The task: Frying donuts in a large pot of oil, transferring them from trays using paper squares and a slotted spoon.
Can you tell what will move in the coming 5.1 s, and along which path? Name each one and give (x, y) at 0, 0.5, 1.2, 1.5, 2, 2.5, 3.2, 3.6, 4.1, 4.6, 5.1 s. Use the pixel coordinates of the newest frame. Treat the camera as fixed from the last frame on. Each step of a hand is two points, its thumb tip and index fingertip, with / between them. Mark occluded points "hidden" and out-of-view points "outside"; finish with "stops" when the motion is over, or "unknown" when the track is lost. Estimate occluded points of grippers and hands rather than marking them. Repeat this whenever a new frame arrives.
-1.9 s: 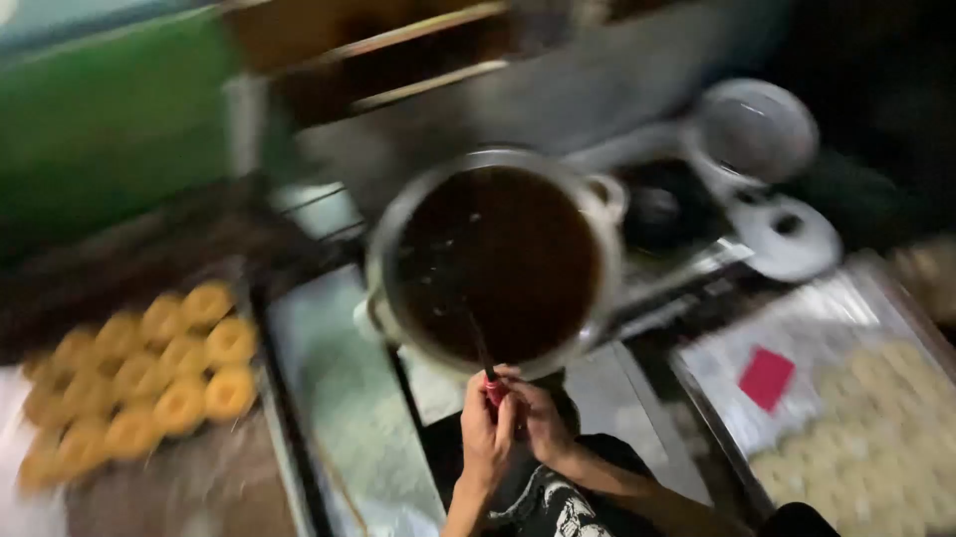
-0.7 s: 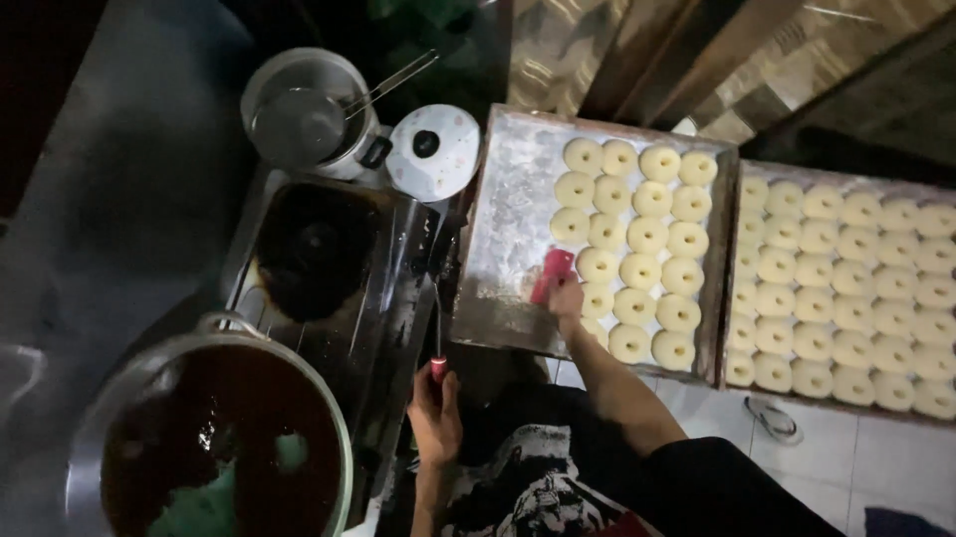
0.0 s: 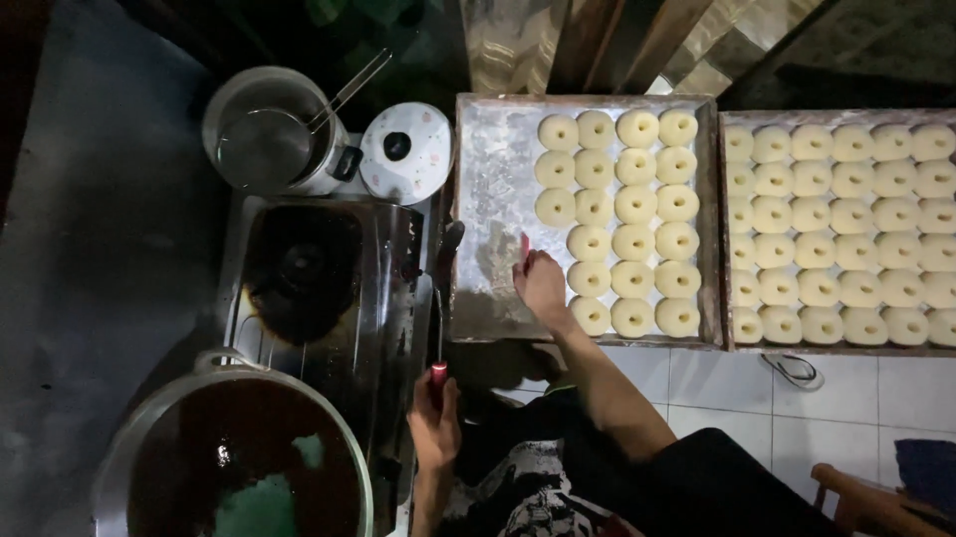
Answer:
slotted spatula with red handle: (439, 321) (426, 334) (417, 334) (413, 337) (423, 334) (422, 331) (436, 325) (428, 332) (423, 338) (421, 353) (332, 434)
pink square dough scraper: (526, 251) (540, 247) (465, 286) (508, 266) (557, 275) (528, 241) (536, 247) (535, 235) (537, 222) (535, 221) (454, 285)
pale dough ring: (556, 207) (556, 207) (556, 207) (556, 207) (556, 207) (556, 207) (556, 207) (556, 207) (555, 205) (550, 203) (427, 270)
left hand: (449, 384)/(446, 376) (439, 390)/(439, 384) (433, 393)/(427, 381) (431, 397)/(428, 389) (442, 394)/(433, 382) (440, 388)/(436, 382) (451, 386)/(446, 378) (444, 387)/(438, 377) (439, 394)/(431, 382) (439, 411)/(429, 401) (375, 493)/(369, 484)
right hand: (524, 263)/(524, 273) (537, 265)/(547, 241) (458, 280)/(468, 269) (520, 266)/(516, 246) (553, 268)/(557, 267) (527, 240)/(529, 231) (541, 250)/(538, 255) (529, 246)/(525, 244) (545, 224)/(553, 225) (541, 223)/(549, 222) (459, 272)/(454, 263)

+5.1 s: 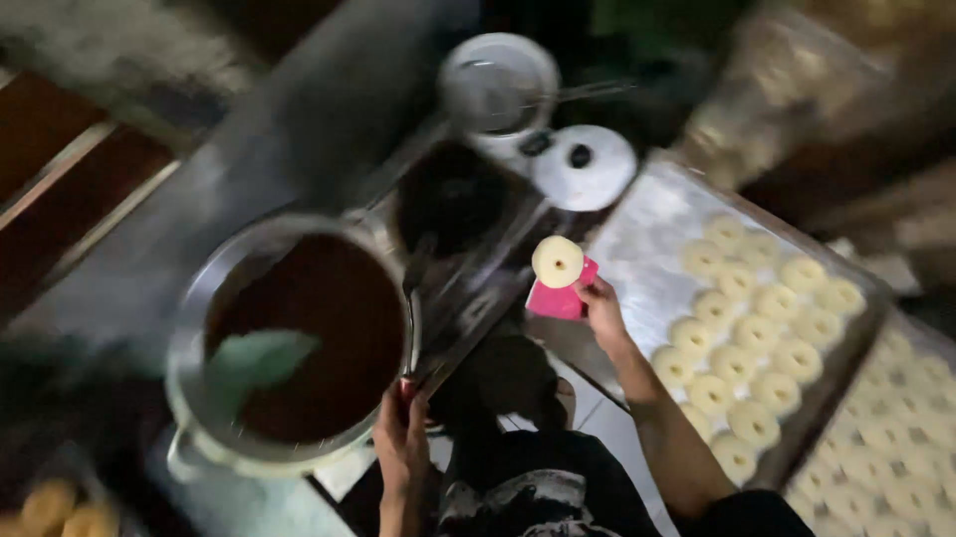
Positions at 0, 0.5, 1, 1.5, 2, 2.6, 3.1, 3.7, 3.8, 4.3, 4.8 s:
slotted spatula with red handle: (414, 331) (248, 475) (262, 472) (278, 462) (472, 313) (511, 279) (495, 294) (346, 364) (305, 400) (225, 499) (290, 446)
pink square dough scraper: (560, 292) (378, 359) (355, 320) (491, 251) (659, 295) (678, 261) (679, 259) (529, 292) (481, 306) (343, 391) (454, 248)
pale dough ring: (557, 263) (351, 349) (227, 378) stops
pale dough ring: (702, 258) (702, 258) (702, 258) (702, 258) (702, 258) (704, 259) (705, 257) (521, 261) (467, 279) (312, 388) (250, 412)
left hand: (417, 398)/(414, 390) (286, 531)/(281, 520) (278, 534)/(279, 518) (280, 531)/(270, 513) (443, 371)/(436, 351) (498, 318)/(491, 310) (490, 343)/(475, 326) (347, 429)/(339, 414) (316, 469)/(301, 450) outside (293, 519)/(287, 501)
right hand: (574, 284)/(573, 274) (374, 339)/(370, 342) (353, 304)/(367, 314) (506, 258)/(508, 251) (661, 300)/(652, 306) (686, 274)/(681, 283) (690, 269)/(695, 270) (543, 283)/(540, 270) (496, 295)/(491, 286) (340, 372)/(344, 371) (466, 249)/(461, 243)

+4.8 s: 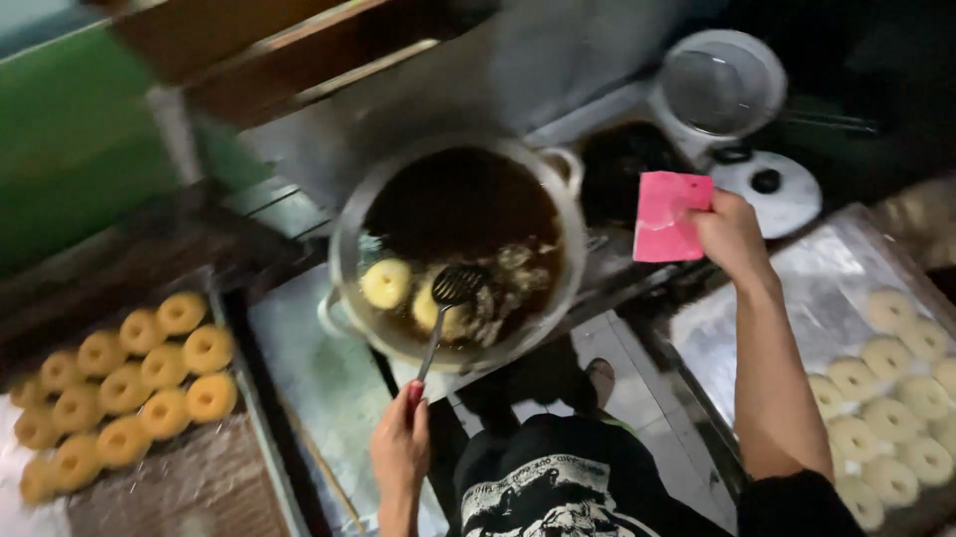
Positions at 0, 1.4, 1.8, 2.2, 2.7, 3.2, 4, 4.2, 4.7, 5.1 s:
slotted spatula with red handle: (435, 340) hidden (660, 278) (579, 283) (406, 340) (415, 347) (447, 337) (457, 335) (470, 387) (426, 454)
pink square dough scraper: (672, 216) (833, 317) (844, 308) (781, 292) (571, 290) (545, 267) (740, 320) (748, 324) (577, 394) (536, 381)
pale dough ring: (889, 310) (870, 318) (888, 304) (807, 266) (546, 266) (436, 292) stops
right hand: (689, 221)/(680, 215) (848, 320)/(855, 337) (865, 315)/(871, 325) (803, 291)/(805, 287) (578, 277)/(569, 270) (560, 256)/(555, 263) (739, 324)/(763, 323) (778, 321)/(773, 322) (554, 357)/(559, 359) (509, 353)/(518, 335)

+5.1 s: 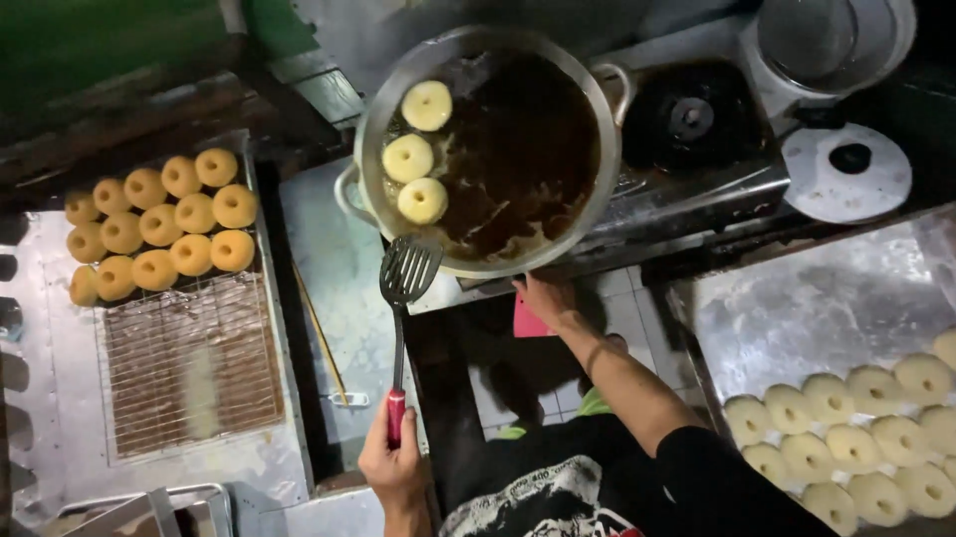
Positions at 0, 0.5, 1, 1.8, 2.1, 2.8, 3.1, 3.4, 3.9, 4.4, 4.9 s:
slotted spatula with red handle: (399, 340) (430, 315) (633, 264) (718, 260) (644, 267) (409, 309) (468, 268) (512, 247) (670, 347) (547, 342) (429, 230)
pink square dough scraper: (532, 315) (556, 318) (859, 335) (811, 308) stops
pale dough ring: (745, 418) (745, 418) (745, 418) (745, 418) (745, 418) (745, 418) (745, 418) (745, 418) (758, 424) (757, 417) (643, 240)
left hand: (407, 414)/(389, 394) (427, 387)/(411, 364) (605, 318)/(599, 292) (688, 309)/(678, 284) (620, 316)/(613, 293) (431, 381)/(410, 368) (452, 336)/(443, 316) (499, 308)/(488, 288) (649, 405)/(634, 377) (551, 414)/(534, 388) (412, 280)/(407, 262)
right hand: (511, 281)/(525, 267) (556, 288)/(552, 302) (862, 345)/(861, 345) (819, 336)/(816, 342) (717, 385)/(718, 393) (554, 325)/(552, 331) (624, 363)/(610, 359) (806, 393)/(798, 379) (724, 407)/(738, 411) (743, 426)/(738, 412) (638, 232)/(642, 206)

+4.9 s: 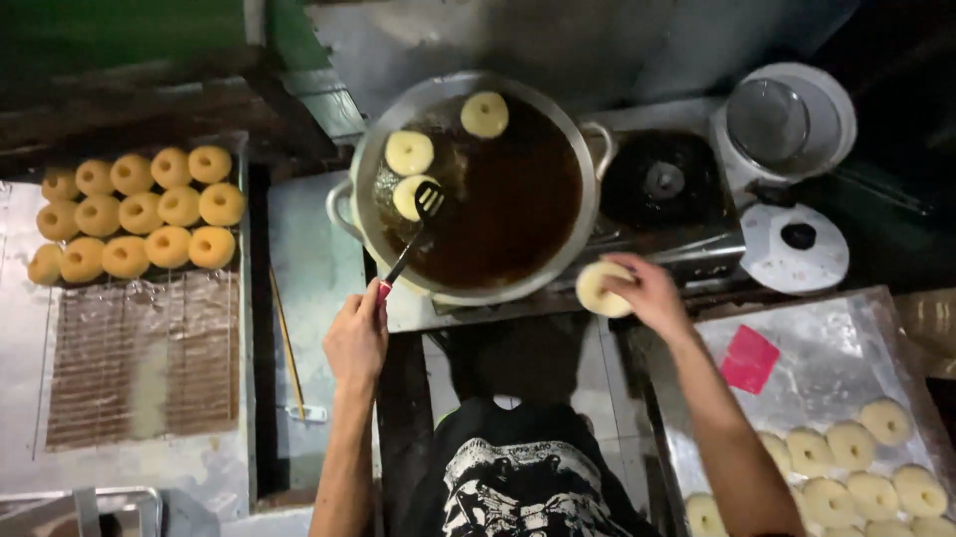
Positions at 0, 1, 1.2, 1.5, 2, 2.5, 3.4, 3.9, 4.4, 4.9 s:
slotted spatula with red handle: (405, 254) (397, 279) (431, 285) (472, 313) (567, 288) (621, 314) (627, 290) (637, 293) (600, 274) (419, 250)
pink square dough scraper: (750, 359) (730, 354) (738, 345) (739, 348) (722, 351) (676, 418) (677, 438) (697, 439) (696, 424) (592, 273)
pale dough ring: (603, 288) (432, 220) stops
pale dough ring: (727, 462) (727, 462) (727, 462) (727, 462) (727, 462) (727, 462) (710, 458) (725, 459) (733, 435) (589, 241)
left hand: (382, 299)/(379, 281) (377, 338)/(366, 312) (417, 347)/(403, 319) (462, 369)/(449, 344) (538, 346)/(532, 320) (566, 331)/(576, 304) (573, 316)/(581, 291) (585, 316)/(592, 292) (549, 302)/(554, 276) (401, 300)/(395, 275)
right hand: (601, 280)/(607, 256) (724, 329)/(746, 328) (716, 341)/(770, 339) (728, 343)/(772, 333) (740, 348)/(750, 354) (664, 430)/(677, 435) (662, 460)/(656, 432) (700, 451)/(697, 459) (711, 430)/(718, 437) (609, 272)/(616, 241)

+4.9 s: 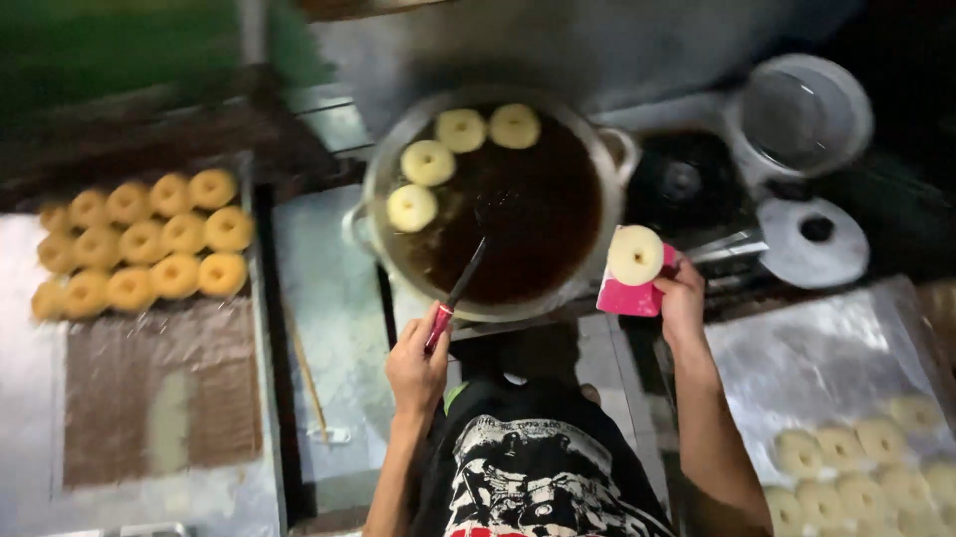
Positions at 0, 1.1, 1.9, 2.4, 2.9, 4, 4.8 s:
slotted spatula with red handle: (465, 276) (419, 301) (593, 296) (701, 323) (698, 313) (495, 263) (407, 278)
pink square dough scraper: (633, 285) (731, 264) (735, 406) (751, 447) (772, 433) (722, 328) (508, 256)
pale dough ring: (635, 255) (429, 234) stops
pale dough ring: (796, 450) (796, 450) (796, 450) (796, 450) (803, 450) (741, 299) (473, 262)
left hand: (449, 328)/(442, 304) (387, 348)/(383, 332) (550, 337)/(549, 311) (645, 350)/(653, 325) (654, 342)/(653, 319) (466, 313)/(464, 286) (389, 333)/(381, 308)
right hand: (652, 283)/(658, 251) (758, 275)/(766, 253) (740, 422)/(752, 421) (723, 486)/(718, 467) (781, 459)/(774, 461) (740, 332)/(759, 308) (511, 231)/(507, 234)

